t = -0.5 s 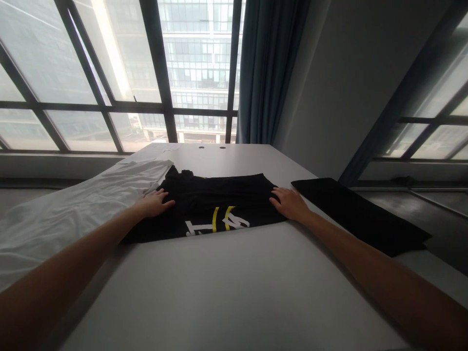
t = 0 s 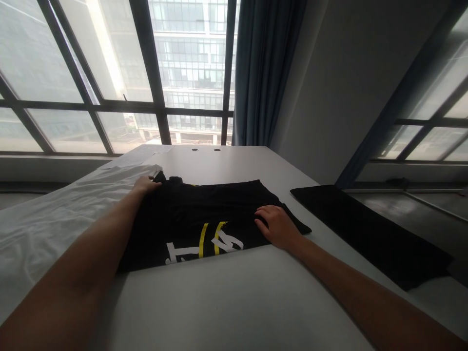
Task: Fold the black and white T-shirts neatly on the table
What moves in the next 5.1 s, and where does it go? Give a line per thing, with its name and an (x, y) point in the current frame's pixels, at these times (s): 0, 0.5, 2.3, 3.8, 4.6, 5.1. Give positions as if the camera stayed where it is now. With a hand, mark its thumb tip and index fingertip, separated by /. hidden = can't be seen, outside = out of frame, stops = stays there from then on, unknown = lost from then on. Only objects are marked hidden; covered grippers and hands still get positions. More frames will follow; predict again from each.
black T-shirt with yellow and white print: (211, 220) (203, 224) (203, 228) (204, 228) (204, 227) (202, 224)
left hand: (165, 182)/(158, 177) (134, 204)/(144, 191) (135, 203)/(133, 205) (146, 204)/(145, 207) (157, 202)/(159, 201) (162, 262)/(171, 229)
right hand: (256, 219)/(252, 216) (256, 220)/(253, 216) (279, 202)/(270, 202) (263, 194)/(268, 195) (257, 186)/(260, 183) (253, 201)/(253, 193)

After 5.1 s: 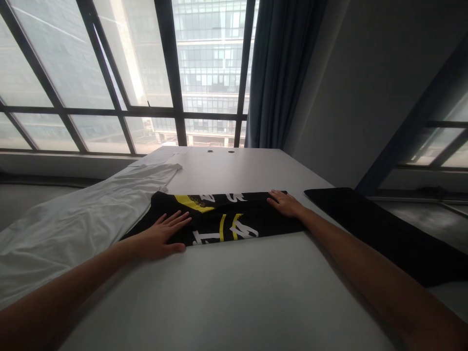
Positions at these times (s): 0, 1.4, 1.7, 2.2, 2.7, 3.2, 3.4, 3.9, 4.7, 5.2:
black T-shirt with yellow and white print: (219, 216) (230, 207) (226, 210) (229, 213) (226, 240) (204, 238) (203, 235) (211, 215) (215, 206) (213, 212)
left hand: (188, 244)/(194, 218) (193, 182)/(193, 182) (199, 197)/(193, 191) (242, 246)/(241, 247) (204, 278)/(193, 272) (189, 191)/(183, 190) (188, 188)/(185, 183) (201, 167)/(202, 157) (196, 215)/(202, 206) (184, 231)/(189, 229)
right hand: (267, 199)/(267, 192) (274, 230)/(279, 232) (264, 234)/(266, 232) (272, 229)/(263, 215) (270, 268)/(260, 265) (224, 202)/(222, 196) (216, 192)/(215, 186) (228, 170)/(225, 164) (241, 208)/(233, 203) (243, 230)/(234, 232)

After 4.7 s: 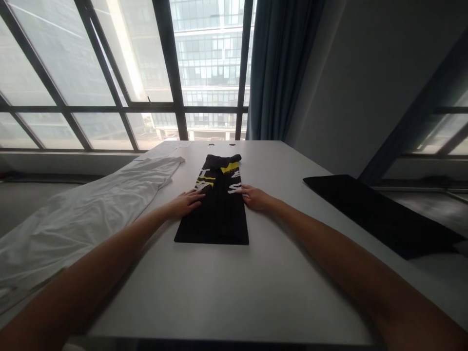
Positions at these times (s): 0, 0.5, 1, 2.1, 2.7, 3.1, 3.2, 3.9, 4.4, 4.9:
black T-shirt with yellow and white print: (217, 195) (216, 199) (227, 210) (225, 208) (222, 205) (222, 203) (224, 204) (224, 207) (229, 208) (224, 208)
left hand: (200, 204)/(205, 196) (190, 216)/(194, 216) (206, 242)/(212, 237) (204, 223)/(204, 218) (225, 224)/(221, 206) (226, 216)/(224, 200) (222, 215)/(222, 199) (193, 224)/(202, 219) (198, 227)/(201, 221) (204, 207)/(198, 193)
right hand: (242, 197)/(234, 193) (244, 215)/(235, 217) (263, 226)/(257, 223) (249, 223)/(251, 217) (220, 219)/(223, 204) (225, 217)/(225, 200) (229, 213)/(230, 199) (261, 216)/(249, 210) (263, 218)/(261, 217) (247, 200)/(248, 197)

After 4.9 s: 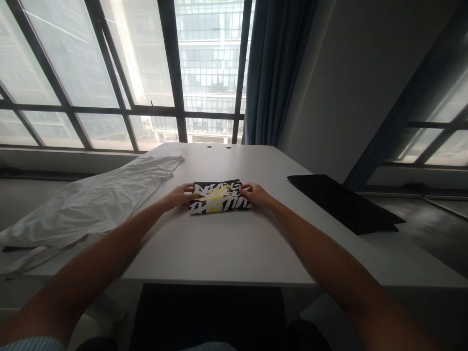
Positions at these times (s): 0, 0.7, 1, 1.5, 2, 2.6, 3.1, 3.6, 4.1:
black T-shirt with yellow and white print: (219, 197) (219, 197) (217, 196) (209, 198) (203, 198) (203, 196) (202, 196) (203, 200) (205, 200)
left hand: (201, 194)/(197, 185) (210, 211)/(208, 206) (227, 214)/(229, 196) (190, 201)/(197, 199) (217, 206)/(217, 202) (214, 200)/(216, 199) (220, 210)/(223, 211) (195, 193)/(191, 188) (206, 203)/(206, 195)
right hand: (238, 190)/(240, 189) (240, 200)/(237, 196) (224, 200)/(220, 193) (236, 201)/(237, 197) (227, 193)/(228, 193) (230, 195)/(229, 189) (225, 192)/(222, 186) (220, 199)/(224, 191) (223, 196)/(223, 192)

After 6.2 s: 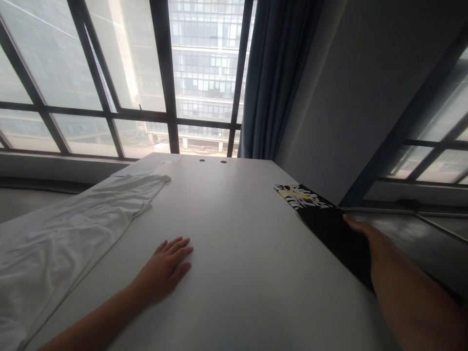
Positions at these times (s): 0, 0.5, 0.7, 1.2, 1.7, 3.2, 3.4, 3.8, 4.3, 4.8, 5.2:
white T-shirt: (73, 239) (73, 239) (27, 254) (67, 258) (162, 239) (222, 202) (205, 230) (202, 235) (209, 235) (206, 223) (208, 229)
left hand: (188, 263)/(193, 250) (147, 227)/(143, 218) (127, 222)/(123, 221) (157, 191)/(156, 194) (158, 250)/(163, 237) unknown

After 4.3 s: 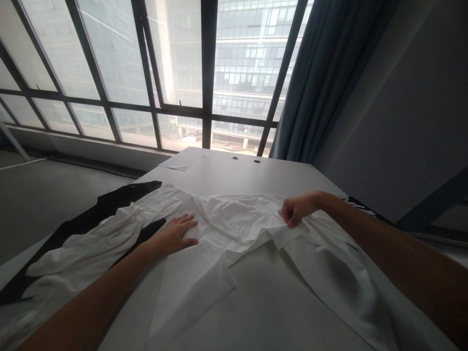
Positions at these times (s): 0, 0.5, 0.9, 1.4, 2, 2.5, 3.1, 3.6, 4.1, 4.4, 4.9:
white T-shirt: (245, 234) (237, 217) (243, 228) (247, 233) (243, 234) (243, 232) (232, 234) (238, 234) (238, 234) (230, 230) (234, 227)
left hand: (198, 242)/(198, 223) (199, 244)/(199, 224) (196, 237)/(196, 226) (171, 242)/(169, 246) (195, 233)/(197, 223) (195, 236)/(198, 221) (197, 236)/(200, 222) (197, 233)/(200, 221) (194, 231)/(196, 218) stops
right hand: (291, 233)/(291, 228) (250, 155)/(256, 144) (289, 238)/(288, 230) (306, 223)/(309, 225) (280, 203)/(282, 203) (255, 189)/(254, 187) (231, 180)/(235, 180) (235, 195)/(240, 189) (236, 190)/(240, 185) (235, 184)/(238, 180) (242, 188)/(244, 184)

